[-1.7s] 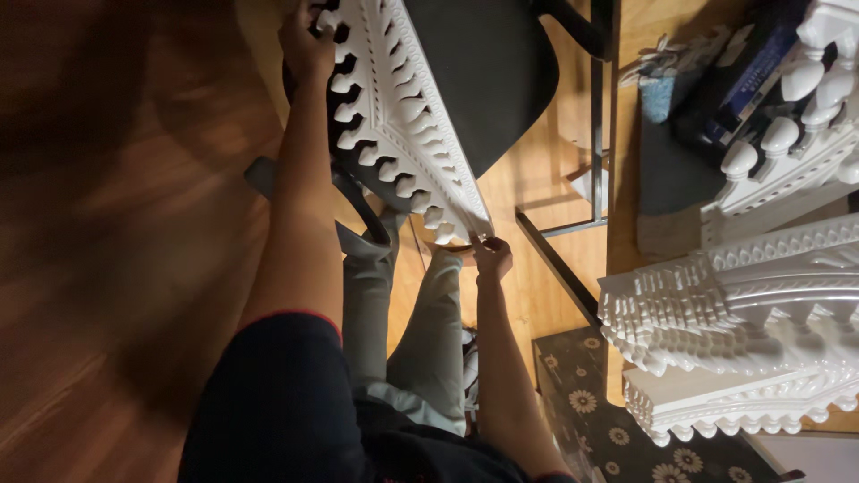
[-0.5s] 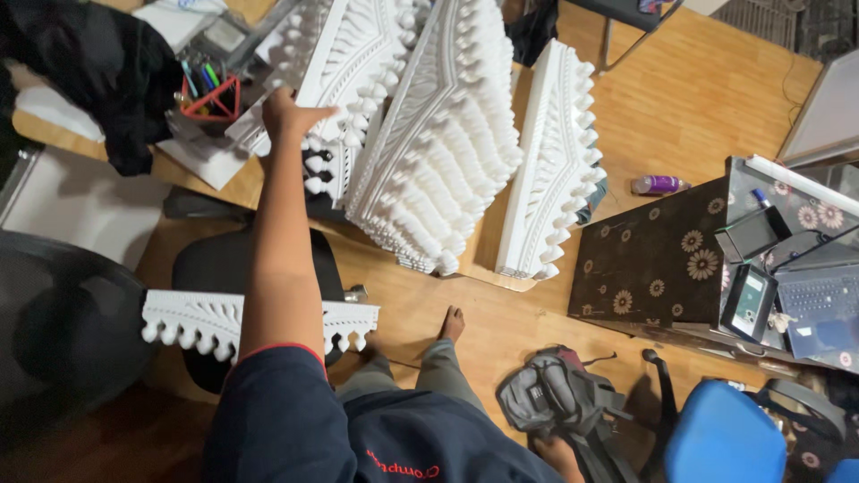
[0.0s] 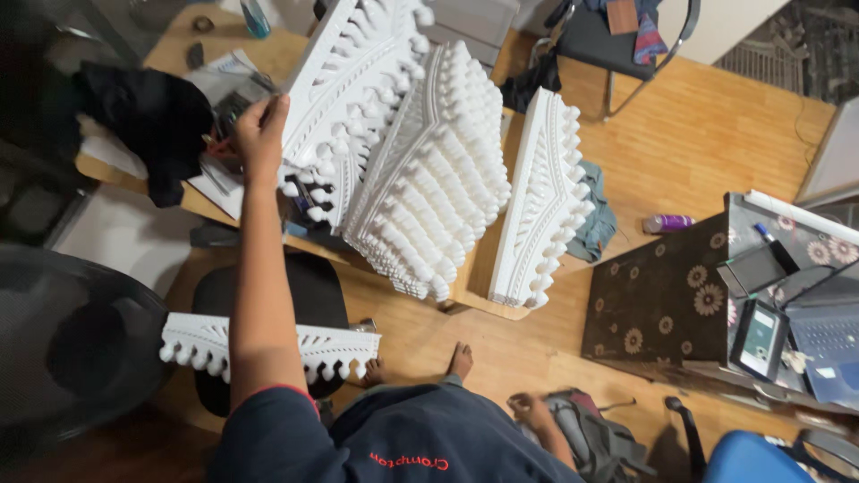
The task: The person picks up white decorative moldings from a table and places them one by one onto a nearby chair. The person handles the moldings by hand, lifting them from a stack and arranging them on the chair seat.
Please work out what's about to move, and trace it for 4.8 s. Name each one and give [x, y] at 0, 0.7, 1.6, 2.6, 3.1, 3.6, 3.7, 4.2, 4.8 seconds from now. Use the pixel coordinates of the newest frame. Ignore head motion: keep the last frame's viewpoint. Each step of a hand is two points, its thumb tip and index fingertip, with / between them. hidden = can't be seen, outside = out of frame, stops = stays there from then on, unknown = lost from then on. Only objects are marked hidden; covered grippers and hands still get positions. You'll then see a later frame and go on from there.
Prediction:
white decorative molding: [369, 47] [584, 257] [598, 269] [270, 382] [263, 349] [268, 350] [267, 350] [260, 332] [325, 362]
left hand: [285, 93]/[286, 94] [415, 165]/[411, 162] [386, 216]/[364, 188] [29, 379]/outside [151, 327]/[134, 321] [185, 333]/[156, 328] [181, 332]/[152, 324] [221, 310]/[216, 314] [344, 156]/[330, 126]
right hand: [498, 393]/[502, 392] [726, 284]/[706, 257] [761, 322]/[731, 292] [445, 353]/[449, 341] [368, 343]/[379, 324] [358, 335]/[372, 327] [354, 339]/[373, 331] [370, 346]/[387, 326] [450, 352]/[460, 348]

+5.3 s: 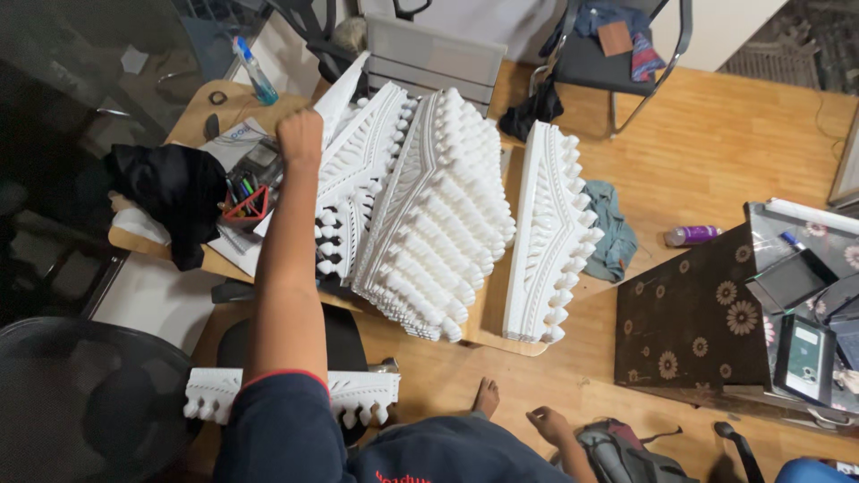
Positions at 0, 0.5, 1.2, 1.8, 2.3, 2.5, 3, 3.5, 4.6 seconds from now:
white decorative molding: [336, 101] [418, 152] [573, 247] [602, 230] [516, 134] [522, 181] [447, 208] [276, 365] [294, 412]
right hand: [513, 405]/[524, 407] [535, 359]/[532, 354] [693, 290]/[677, 269] [721, 309]/[713, 283] [688, 279]/[769, 235] [731, 250]/[751, 230] [642, 251]/[647, 241] [428, 320]/[438, 303] [363, 390]/[377, 376]

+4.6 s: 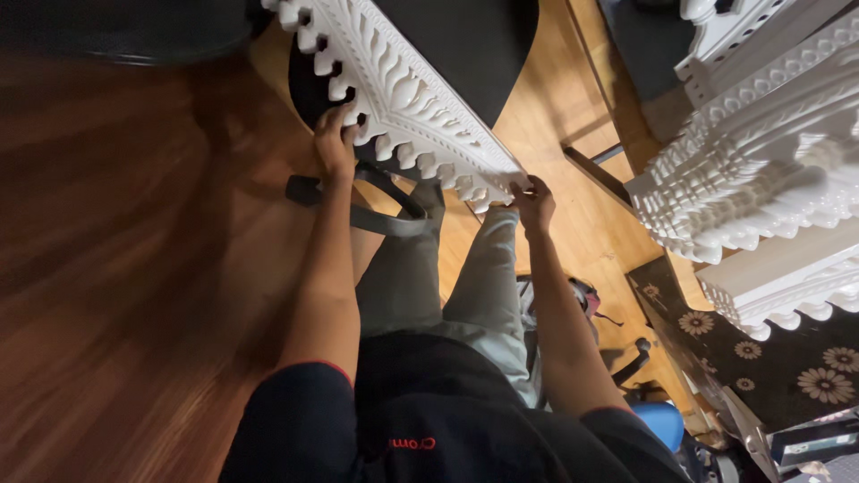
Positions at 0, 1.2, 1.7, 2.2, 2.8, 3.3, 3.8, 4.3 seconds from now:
white decorative molding: [399, 101] [380, 73] stops
left hand: [358, 116]/[352, 87] outside outside outside outside outside outside outside
right hand: [503, 167]/[522, 158] [520, 212]/[532, 195] [581, 294]/[588, 287] [668, 276]/[660, 261] outside outside outside outside

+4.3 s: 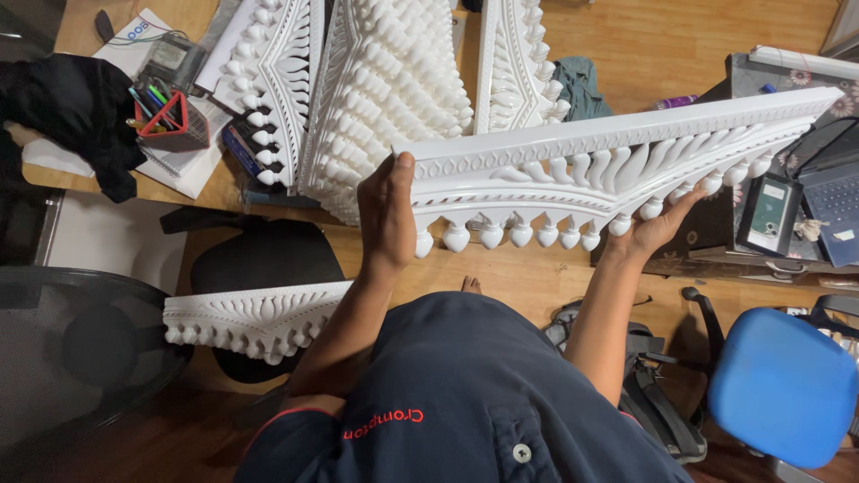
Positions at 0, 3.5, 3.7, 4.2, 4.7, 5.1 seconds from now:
white decorative molding: [604, 174] [285, 317] [272, 308] stops
white decorative molding: [286, 64] [286, 64] [286, 64] [286, 64] [280, 52] [214, 41]
right hand: [704, 193]/[689, 155] [336, 284]/[361, 269] [355, 292]/[369, 279] [411, 303]/[422, 295] [450, 303]/[461, 300] [426, 279]/[433, 279]

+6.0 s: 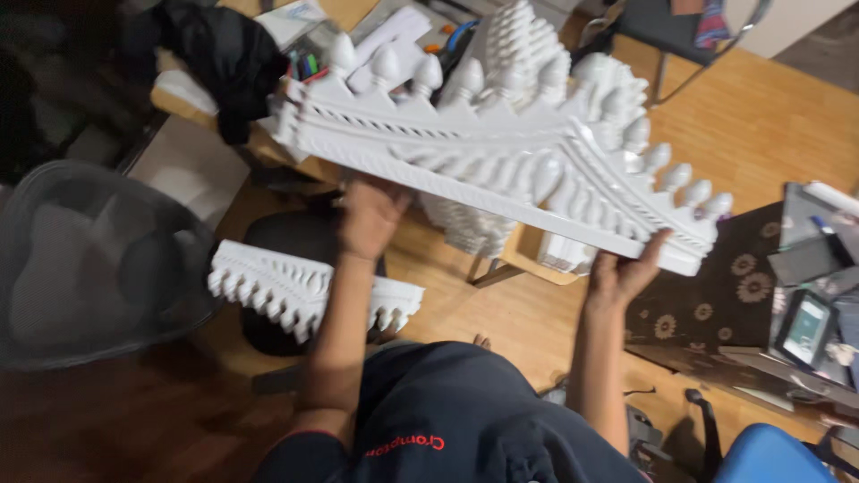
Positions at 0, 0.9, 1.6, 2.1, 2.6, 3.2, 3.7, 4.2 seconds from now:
white decorative molding: [550, 164] [702, 182] [678, 258] [695, 244] [689, 228] [647, 201] [588, 198] [500, 203]
left hand: [360, 194]/[384, 167] [687, 203]/[695, 152] [639, 235]/[642, 187] [518, 229]/[520, 203] [474, 236]/[519, 200] [648, 278]/[626, 254] [599, 254]/[573, 243] [457, 273]/[461, 253]
right hand: [670, 229]/[655, 205] outside [836, 271]/[803, 252] [824, 265]/[789, 241] [805, 261]/[779, 239] [776, 265]/[747, 249] [782, 294]/[750, 258] [707, 236]/[683, 233]

